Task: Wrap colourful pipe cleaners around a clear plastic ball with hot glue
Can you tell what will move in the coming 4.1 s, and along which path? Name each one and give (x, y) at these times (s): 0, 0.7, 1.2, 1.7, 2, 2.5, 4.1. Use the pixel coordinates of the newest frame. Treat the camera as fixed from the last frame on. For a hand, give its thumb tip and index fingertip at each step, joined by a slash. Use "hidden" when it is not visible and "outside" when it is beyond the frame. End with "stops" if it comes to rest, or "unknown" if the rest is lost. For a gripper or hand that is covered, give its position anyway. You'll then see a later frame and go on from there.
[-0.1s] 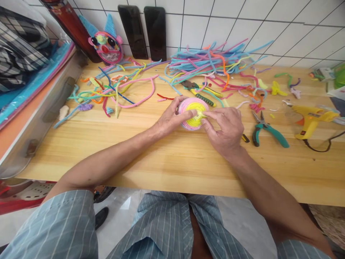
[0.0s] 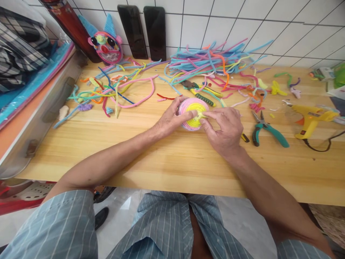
left hand: (197, 112)/(191, 102) (201, 115)/(192, 103) (202, 120)/(194, 103) (201, 120)/(193, 102) (200, 118)/(191, 101) (197, 119)/(186, 98) (197, 120)/(183, 98)

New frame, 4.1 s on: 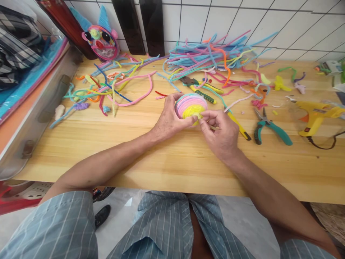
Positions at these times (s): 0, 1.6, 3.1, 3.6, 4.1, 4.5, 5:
ball wrapped in pipe cleaners: (191, 109) (186, 103) hidden (191, 106) (195, 111) (198, 112) (198, 113)
teal-handled pliers: (266, 124) (271, 124) (230, 127) (221, 126) (217, 125) stops
pale yellow pipe cleaner: (199, 117) (238, 94) hidden (253, 89) (255, 87) (273, 96) (271, 107)
left hand: (197, 118)/(183, 96) (194, 112)/(177, 91) unknown
right hand: (200, 118)/(200, 115) (270, 131)/(278, 126) (225, 138)/(229, 123) (217, 135)/(221, 119) (214, 135)/(216, 116) (215, 134)/(217, 119) (216, 133)/(217, 125)

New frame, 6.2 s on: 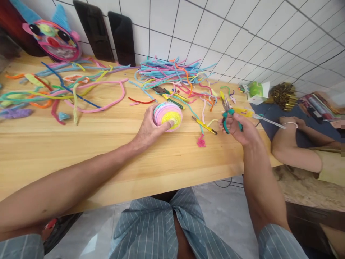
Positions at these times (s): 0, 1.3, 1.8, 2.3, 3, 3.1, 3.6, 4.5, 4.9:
teal-handled pliers: (228, 114) (219, 133) (212, 136) stops
left hand: (172, 123)/(161, 105) (172, 123)/(160, 105) (172, 122)/(159, 104) (173, 122)/(159, 104) (171, 118)/(157, 105) (171, 118)/(158, 107) (172, 119)/(159, 106) (171, 119)/(156, 111) (172, 119)/(160, 112)
right hand: (233, 112)/(225, 117) (213, 139)/(212, 129) (192, 133)/(189, 119) (175, 132)/(170, 117) (172, 133)/(168, 115) (173, 134)/(169, 115) (174, 134)/(170, 115) (170, 136)/(169, 117) (171, 137)/(171, 117)

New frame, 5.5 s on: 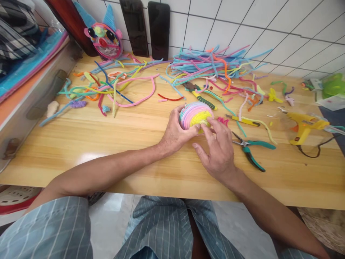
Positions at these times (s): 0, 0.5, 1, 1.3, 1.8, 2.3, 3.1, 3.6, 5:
ball wrapped in pipe cleaners: (196, 117) (197, 118) (196, 118) (196, 118) (197, 120) (197, 124) (204, 125) (202, 124) (201, 124)
left hand: (200, 125)/(185, 107) (202, 123)/(185, 107) (202, 122)/(187, 107) (202, 123)/(186, 107) (203, 124)/(188, 110) (201, 127)/(188, 116) (199, 133)/(206, 123) (196, 128)/(202, 120) (198, 133)/(205, 117)
right hand: (193, 143)/(201, 122) (194, 143)/(201, 121) (195, 142)/(200, 120) (196, 141)/(200, 121) (203, 136)/(202, 122) (197, 137)/(202, 124) (195, 136)/(205, 115) (193, 137)/(205, 114) (307, 153)/(311, 153)

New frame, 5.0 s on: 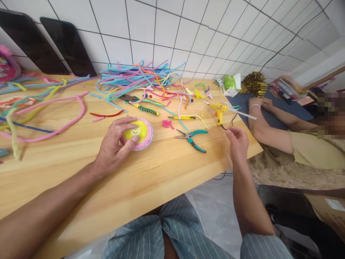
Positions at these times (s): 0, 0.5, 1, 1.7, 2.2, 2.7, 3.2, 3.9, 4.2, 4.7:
yellow hot glue gun: (219, 111) (224, 108) (178, 138) (169, 130) (169, 130) (167, 132) stops
left hand: (140, 143)/(139, 126) (142, 139)/(140, 127) (142, 139)/(141, 125) (141, 138)/(139, 129) (142, 139)/(144, 130) (142, 141)/(140, 133) stops
right hand: (224, 130)/(228, 129) (213, 110)/(217, 113) (176, 144)/(181, 140) (172, 138)/(175, 137) (172, 137)/(174, 136) (171, 138)/(173, 137) (169, 138)/(177, 140) (168, 138)/(177, 141) stops

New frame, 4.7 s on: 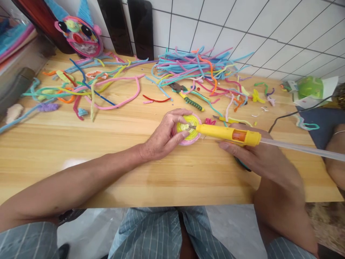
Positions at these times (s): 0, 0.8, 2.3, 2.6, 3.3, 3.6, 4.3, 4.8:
yellow hot glue gun: (229, 134) (229, 134) (227, 135) (227, 134) (233, 133) (249, 128) (337, 116) hidden
right hand: (218, 140)/(229, 147) (219, 141)/(227, 147) (217, 142)/(226, 149) (219, 142)/(218, 142) (219, 140)/(221, 144) (227, 137)/(222, 135) (316, 109)/(311, 123) unknown

